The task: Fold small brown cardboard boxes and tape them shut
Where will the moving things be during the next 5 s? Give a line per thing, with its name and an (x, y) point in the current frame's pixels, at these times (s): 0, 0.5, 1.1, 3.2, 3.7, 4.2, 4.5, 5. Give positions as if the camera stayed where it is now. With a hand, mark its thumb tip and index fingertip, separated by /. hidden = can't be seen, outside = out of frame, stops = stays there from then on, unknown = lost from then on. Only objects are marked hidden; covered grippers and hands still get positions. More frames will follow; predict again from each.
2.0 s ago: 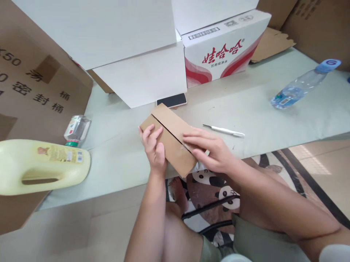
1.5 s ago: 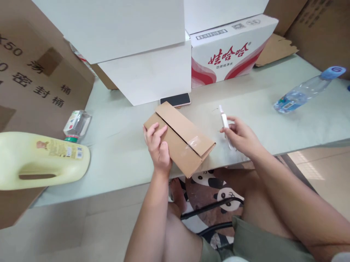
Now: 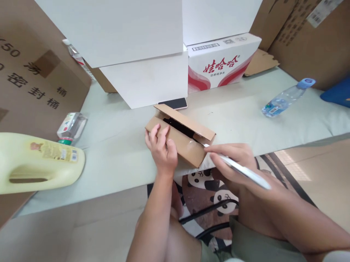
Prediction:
small brown cardboard box: (180, 135) (163, 137) (178, 134) (171, 134) (225, 92) (250, 76) (264, 67) (264, 67)
white utility knife: (238, 167) (213, 132) hidden hidden hidden (208, 133) stops
left hand: (168, 139)/(170, 127) (145, 139)/(145, 128) (142, 141)/(147, 134) unknown
right hand: (214, 156)/(206, 157) (217, 136)/(208, 125) (200, 155)/(200, 147) (211, 135)/(216, 123) (293, 108)/(287, 119) unknown

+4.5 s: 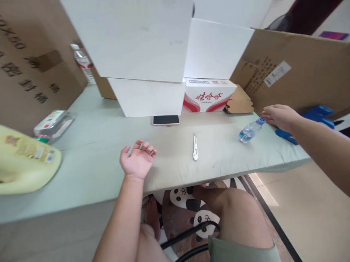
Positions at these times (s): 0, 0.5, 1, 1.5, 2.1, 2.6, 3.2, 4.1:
small brown cardboard box: (104, 86) (104, 86) (104, 86) (99, 83) (145, 165) (180, 154) (202, 160) (203, 161)
left hand: (129, 143)/(139, 143) (101, 158)/(108, 157) (96, 158)/(103, 170) (84, 156)/(94, 169) (80, 164)/(92, 151) (147, 154)/(153, 149) (176, 165)/(166, 156) (177, 160)/(171, 154)
right hand: (262, 111)/(264, 111) (188, 112)/(189, 107) (95, 115)/(91, 109) (102, 86)/(102, 87) (172, 152)/(177, 154) (204, 156)/(198, 150) (218, 156)/(225, 136) (228, 157)/(217, 154)

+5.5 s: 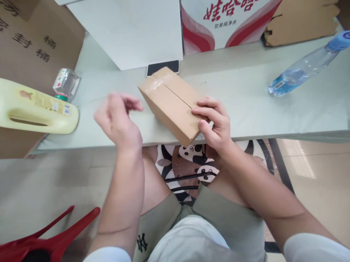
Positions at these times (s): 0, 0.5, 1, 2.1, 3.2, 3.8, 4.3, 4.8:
small brown cardboard box: (174, 104) (177, 109) (178, 112) (183, 114) (193, 120) stops
white utility knife: hidden (190, 93) (190, 93) (246, 46) (207, 84) (202, 94) (207, 94) (224, 88)
left hand: (109, 91)/(137, 103) (158, 82)/(160, 83) (154, 84)/(154, 81) (162, 93)/(156, 88) (159, 100)/(169, 86) stops
right hand: (199, 121)/(190, 113) (194, 127)/(183, 122) (200, 113)/(192, 105) (243, 63)/(245, 47) (190, 80)/(181, 92) (188, 92)/(182, 98) (191, 91)/(187, 99) (204, 89)/(198, 100)

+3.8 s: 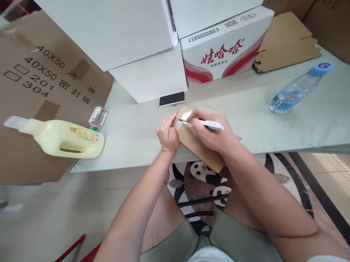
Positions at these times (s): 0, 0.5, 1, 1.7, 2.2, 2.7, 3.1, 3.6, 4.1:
small brown cardboard box: (203, 141) (204, 141) (202, 141) (201, 140) (202, 140) (199, 140) (197, 140) (194, 140) (171, 117)
white utility knife: (206, 124) (209, 124) (222, 121) (212, 118) (215, 121) (206, 115) (199, 123) (211, 111) (254, 106)
left hand: (171, 127)/(177, 115) (171, 126)/(177, 114) (171, 126)/(177, 114) (172, 125)/(178, 113) (172, 126)/(178, 114) (172, 126)/(177, 113) (174, 123)/(177, 114) (172, 122)/(175, 118) (134, 117)/(145, 114)
right hand: (194, 122)/(190, 126) (197, 121)/(194, 127) (207, 120)/(203, 128) (199, 116)/(195, 122) (199, 117)/(197, 125) (203, 110)/(196, 120) (197, 118)/(191, 124) (238, 101)/(221, 118) (218, 124)/(216, 109)

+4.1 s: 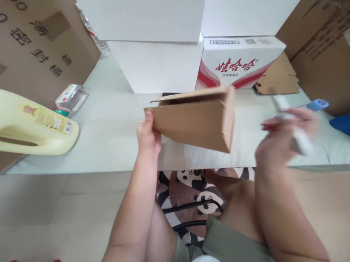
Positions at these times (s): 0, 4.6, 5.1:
small brown cardboard box: (192, 119) (181, 144) (182, 114)
white utility knife: (293, 125) (212, 114) (212, 114)
right hand: (238, 135)/(238, 119) (225, 125)/(227, 130) (220, 127)/(219, 129)

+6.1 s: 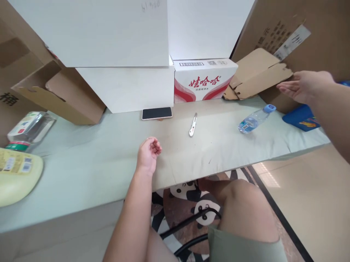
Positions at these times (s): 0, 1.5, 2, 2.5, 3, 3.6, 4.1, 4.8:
small brown cardboard box: (258, 74) hidden (239, 93) stops
small brown cardboard box: (63, 95) (48, 121) (72, 201) (145, 155) (114, 169) (64, 137) (12, 124) (8, 124)
left hand: (154, 138)/(155, 141) (69, 172)/(71, 179) (67, 167)/(86, 151) (108, 145)/(102, 133) (88, 153)/(89, 138) (57, 165)/(41, 156) (62, 165)/(57, 152) (56, 167)/(56, 154)
right hand: (300, 74)/(291, 81) (65, 109)/(77, 110) (160, 165)/(164, 147) (180, 157)/(175, 146) (168, 180)/(165, 169) (110, 149)/(116, 139) (112, 104)/(109, 95) (59, 113)/(49, 97)

